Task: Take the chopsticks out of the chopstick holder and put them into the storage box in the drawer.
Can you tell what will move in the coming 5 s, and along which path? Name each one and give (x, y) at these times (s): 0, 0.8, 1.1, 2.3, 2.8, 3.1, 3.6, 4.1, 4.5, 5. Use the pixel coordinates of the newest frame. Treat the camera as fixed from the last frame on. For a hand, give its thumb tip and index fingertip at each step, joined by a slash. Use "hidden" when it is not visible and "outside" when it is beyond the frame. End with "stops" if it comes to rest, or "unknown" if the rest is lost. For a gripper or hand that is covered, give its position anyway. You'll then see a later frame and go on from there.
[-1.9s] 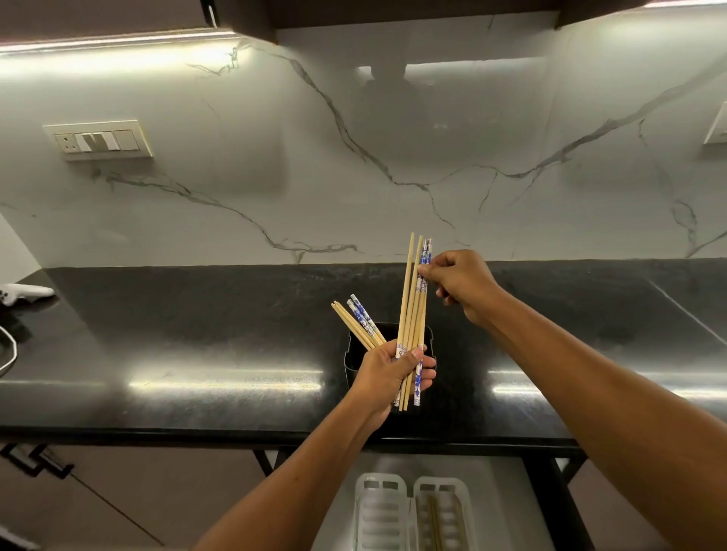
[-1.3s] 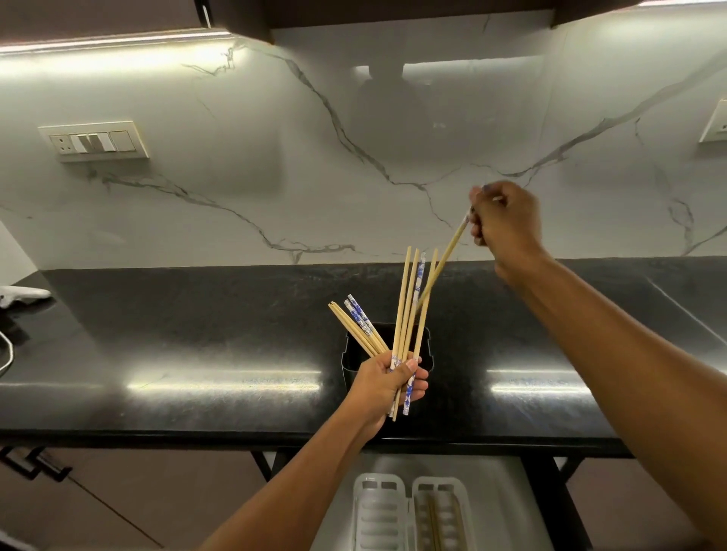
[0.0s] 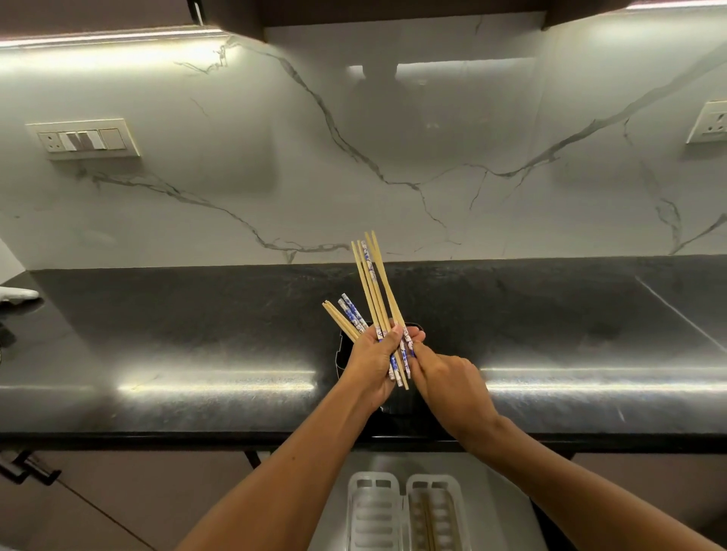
bunch of wooden chopsticks with blue-patterned ends: (382, 309) (400, 323) (392, 323) (377, 333) (349, 294) (361, 292) (438, 306) (485, 323) (482, 337) (479, 348)
left hand: (400, 329)/(406, 324) (413, 350)/(414, 341) (404, 352)/(405, 343) (391, 356)/(397, 350) (367, 304)/(377, 297) (378, 310)/(387, 301) (438, 339)/(450, 340) (481, 352)/(488, 352) (480, 362)/(488, 365) (470, 387)/(474, 388)
right hand: (401, 369)/(407, 350) (406, 255)/(403, 256) (404, 257)/(403, 240) (460, 163)/(463, 168) (404, 329)/(409, 334) (392, 350)/(388, 341) (421, 284)/(435, 269) (469, 299)/(460, 302) (466, 329)/(458, 326) (464, 347)/(455, 345)

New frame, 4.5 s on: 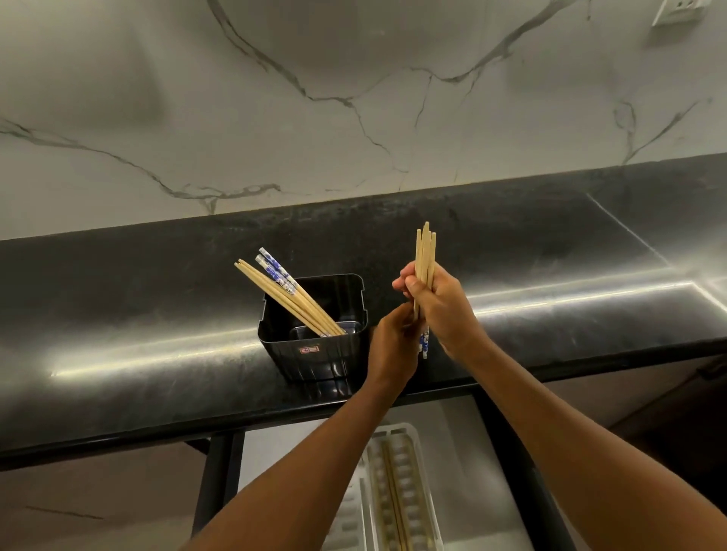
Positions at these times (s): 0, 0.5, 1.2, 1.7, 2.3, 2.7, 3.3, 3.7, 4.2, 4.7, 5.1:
bunch of wooden chopsticks with blue-patterned ends: (424, 290) (422, 302) (423, 344) (399, 503) (402, 531) (404, 534) (395, 543) (384, 548) hidden hidden hidden
left hand: (428, 312)/(437, 315) (420, 339)/(425, 339) (422, 397)/(425, 392) outside outside outside (395, 534)/(406, 539) (287, 401)/(300, 409) (220, 302)/(232, 302) (252, 278)/(270, 272) (258, 276)/(267, 271)
right hand: (410, 276)/(400, 274) (409, 297)/(398, 297) (414, 341)/(400, 338) (396, 488)/(384, 488) (391, 528)/(389, 521) (397, 520)/(392, 521) (400, 484)/(390, 500) (350, 388)/(346, 401) (299, 289)/(295, 288) (289, 309)/(299, 287) (279, 301)/(290, 280)

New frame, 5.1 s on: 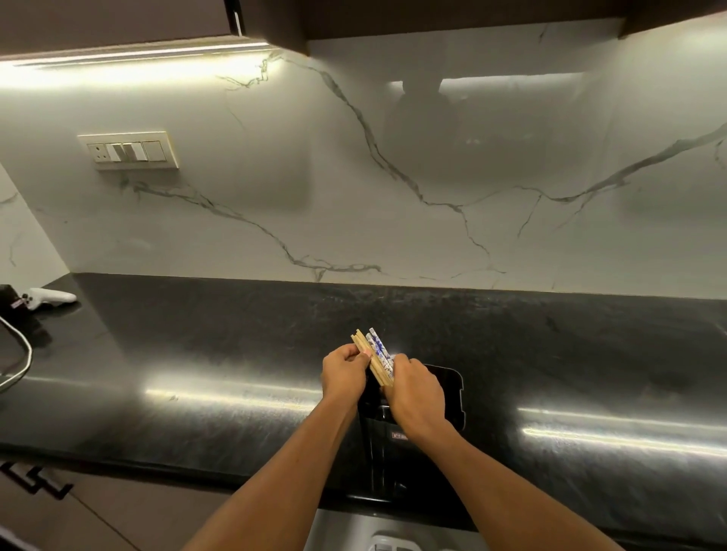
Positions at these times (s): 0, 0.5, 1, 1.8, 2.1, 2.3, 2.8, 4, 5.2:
bunch of wooden chopsticks with blue-patterned ends: hidden hidden hidden (412, 365) (444, 314) (457, 316) (467, 379) (450, 335) (528, 411)
left hand: (366, 353)/(376, 350) (358, 352)/(370, 357) (357, 357)/(369, 352) (345, 360)/(358, 361) (377, 338)/(385, 335) (442, 358)/(459, 366) (470, 432)/(489, 438) (458, 375)/(467, 374) (516, 456)/(530, 477)
right hand: (381, 381)/(393, 363) (386, 383)/(392, 378) (381, 390)/(389, 379) (404, 364)/(406, 361) (440, 296)/(441, 297) (452, 292)/(448, 293) (483, 298)/(475, 289) (487, 399)/(485, 401) (514, 419)/(511, 418)

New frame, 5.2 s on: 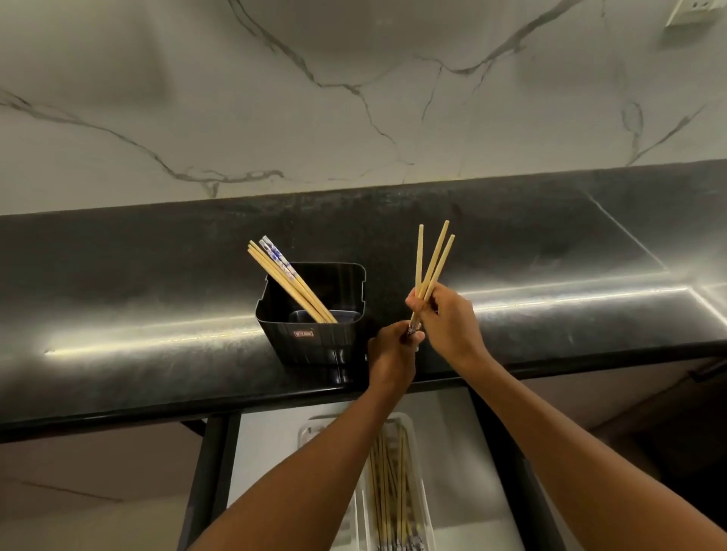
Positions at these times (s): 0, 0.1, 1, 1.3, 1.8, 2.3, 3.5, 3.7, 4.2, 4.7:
bunch of wooden chopsticks with blue-patterned ends: (424, 286) (424, 291) (356, 400) (329, 483) (332, 520) (325, 527) hidden hidden (320, 468) (320, 468)
bunch of wooden chopsticks with blue-patterned ends: hidden hidden hidden hidden hidden hidden hidden hidden (290, 285) (303, 273)
left hand: (416, 329)/(427, 342) (417, 332)/(427, 346) (352, 462)/(360, 458) (325, 540)/(327, 529) outside/(330, 535) (320, 550)/(326, 538) (253, 256)/(267, 264) (259, 258)/(271, 259) (261, 255)/(273, 258) (238, 254)/(256, 269)
right hand: (410, 296)/(409, 296) (410, 301)/(408, 303) (340, 418)/(345, 419) (316, 494)/(316, 501) (327, 528)/(328, 527) (333, 527)/(327, 531) (294, 269)/(285, 267) (291, 277)/(288, 268) (282, 292)/(288, 286) (290, 272)/(297, 273)

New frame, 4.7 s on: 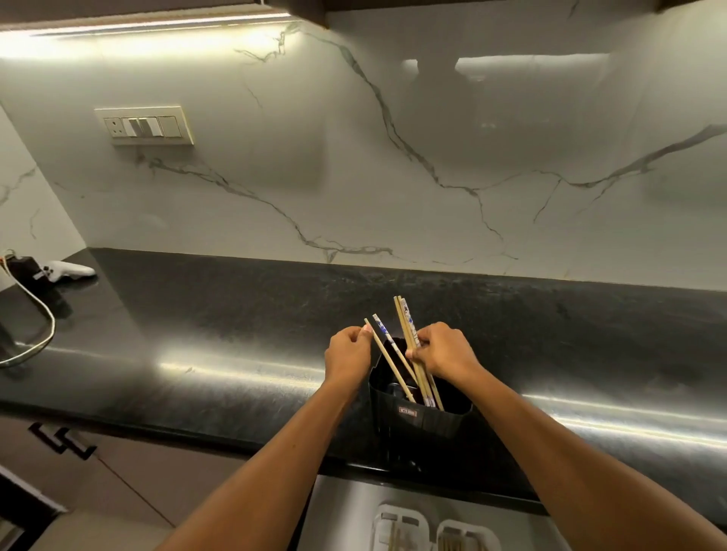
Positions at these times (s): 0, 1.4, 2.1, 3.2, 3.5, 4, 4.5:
bunch of wooden chopsticks with blue-patterned ends: (417, 352) (360, 378) (385, 316) (339, 375) (339, 375) (348, 387) outside
left hand: (365, 324)/(375, 340) (378, 412)/(399, 416) (395, 354)/(407, 354) (342, 408)/(355, 400) (340, 405)/(349, 396) (347, 419)/(358, 424) outside
right hand: (406, 350)/(411, 351) (485, 229)/(491, 224) (418, 358)/(418, 345) (333, 370)/(333, 374) (336, 372)/(334, 382) (341, 393)/(343, 405) outside

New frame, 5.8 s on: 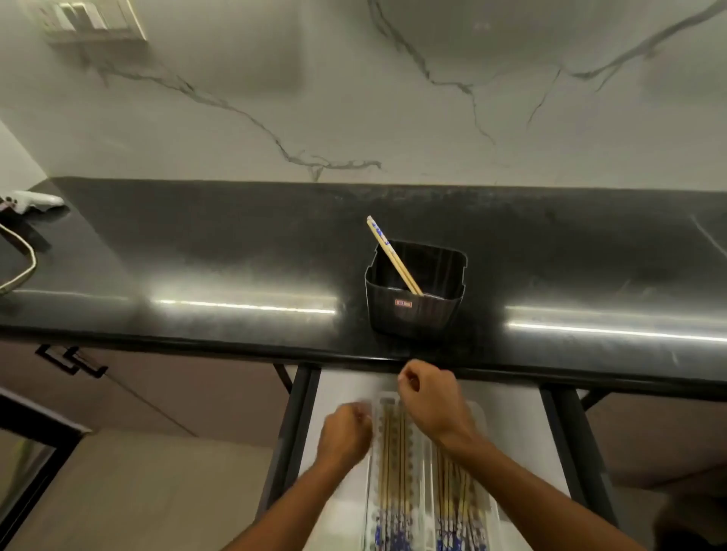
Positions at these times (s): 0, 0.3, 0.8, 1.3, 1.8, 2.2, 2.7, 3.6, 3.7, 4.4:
pair of wooden chopsticks with blue-patterned ends: (396, 260) (396, 260) (393, 255) (400, 182) (399, 242) (392, 242) (396, 245) (432, 286) (431, 291) (407, 390)
left hand: (366, 417)/(376, 428) (339, 298)/(354, 295) (348, 256)/(361, 252) (396, 235)/(410, 237) (406, 281)/(420, 288) (397, 269)/(421, 279) (401, 289)/(417, 292) (423, 314)/(432, 320) (420, 317)/(430, 326) (405, 432)/(414, 427)
right hand: (400, 379)/(398, 389) (410, 249)/(405, 256) (398, 276)/(397, 278) (388, 177)/(391, 185) (420, 232)/(407, 198) (444, 219)/(432, 206) (398, 272)/(394, 274) (424, 288)/(422, 291) (422, 293)/(422, 297) (400, 398)/(397, 402)

